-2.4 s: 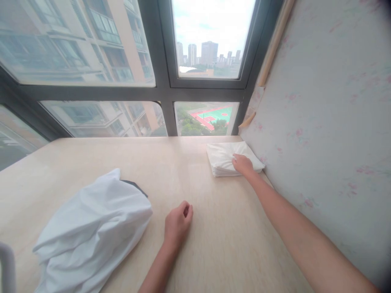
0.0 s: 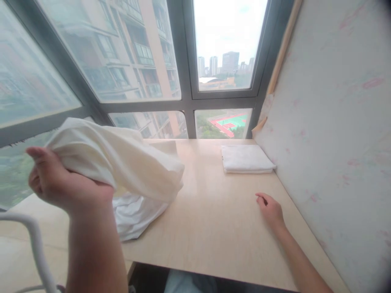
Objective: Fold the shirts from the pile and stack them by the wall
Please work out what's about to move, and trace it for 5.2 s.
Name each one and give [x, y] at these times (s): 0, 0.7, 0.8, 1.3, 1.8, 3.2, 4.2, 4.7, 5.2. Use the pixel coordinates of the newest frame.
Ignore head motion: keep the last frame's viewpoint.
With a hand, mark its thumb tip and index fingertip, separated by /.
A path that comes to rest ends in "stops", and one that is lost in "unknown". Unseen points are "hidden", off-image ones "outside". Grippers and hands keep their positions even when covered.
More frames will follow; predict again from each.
white shirt: [246, 158] [246, 158] [246, 158] [244, 157] [244, 157] [211, 198] [191, 180] [168, 172] hidden
right hand: [260, 198]/[255, 196] [260, 197]/[255, 196] [262, 195]/[257, 194] [247, 161]/[246, 157] [247, 157]/[247, 158] [224, 177]/[221, 171] [254, 193]/[249, 193] stops

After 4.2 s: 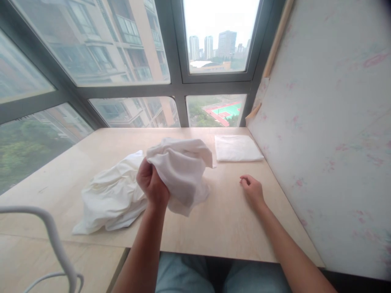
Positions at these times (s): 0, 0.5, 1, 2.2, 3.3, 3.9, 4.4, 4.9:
white shirt: [180, 171] [154, 163] hidden [126, 187] stops
white T-shirt with chest logo: [237, 148] [237, 148] [237, 148] [237, 148] [234, 149] [207, 176] [217, 185] [220, 186]
left hand: [168, 163]/[171, 164] [120, 143]/[122, 143] unknown
right hand: [244, 181]/[240, 181] [244, 182]/[240, 181] [244, 182]/[240, 181] [239, 155]/[237, 151] [241, 143]/[241, 144] [214, 130]/[213, 134] [214, 157]/[210, 157] [266, 184]/[262, 181]

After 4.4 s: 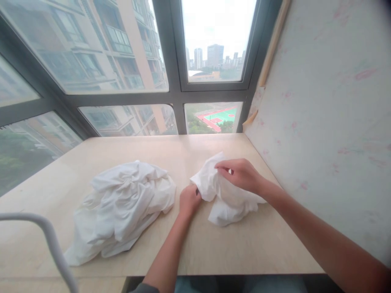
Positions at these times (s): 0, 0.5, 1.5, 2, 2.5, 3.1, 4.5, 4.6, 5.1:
white T-shirt with chest logo: [225, 192] [226, 193] [154, 169] [140, 202] [139, 200] [137, 198] [130, 193] stops
left hand: [199, 191]/[200, 192] [191, 188]/[191, 184] [98, 133]/[105, 131] [136, 187]/[125, 187] unknown
right hand: [224, 164]/[220, 164] [272, 188]/[267, 185] [271, 189]/[267, 187] [269, 190]/[265, 188] [268, 190]/[265, 189] [268, 189]/[265, 188] [229, 211]/[223, 211] stops

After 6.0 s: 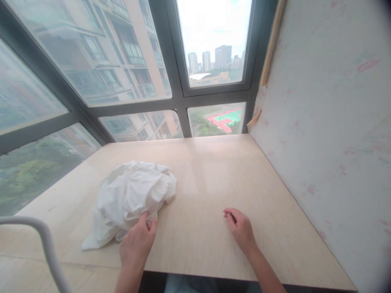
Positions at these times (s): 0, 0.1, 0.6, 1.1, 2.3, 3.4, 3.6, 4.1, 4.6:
white T-shirt with chest logo: [134, 193] [134, 193] [139, 187] [180, 207] [174, 206] [204, 129] [212, 137] [225, 151] [217, 190]
left hand: [153, 218]/[148, 216] [148, 216]/[144, 218] [168, 191]/[175, 181] [227, 246]/[242, 236] [189, 232]/[184, 213] [85, 82]/[80, 72] unknown

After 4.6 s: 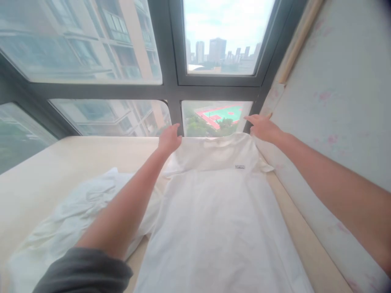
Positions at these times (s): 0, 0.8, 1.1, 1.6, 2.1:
left hand: [181, 137]/[182, 132] [193, 208]/[192, 192] [194, 205]/[192, 189] [162, 221]/[163, 205] [139, 217]/[139, 204]
right hand: [253, 127]/[245, 120] [236, 195]/[234, 183] [235, 194]/[234, 183] [257, 222]/[257, 206] [284, 254]/[282, 234]

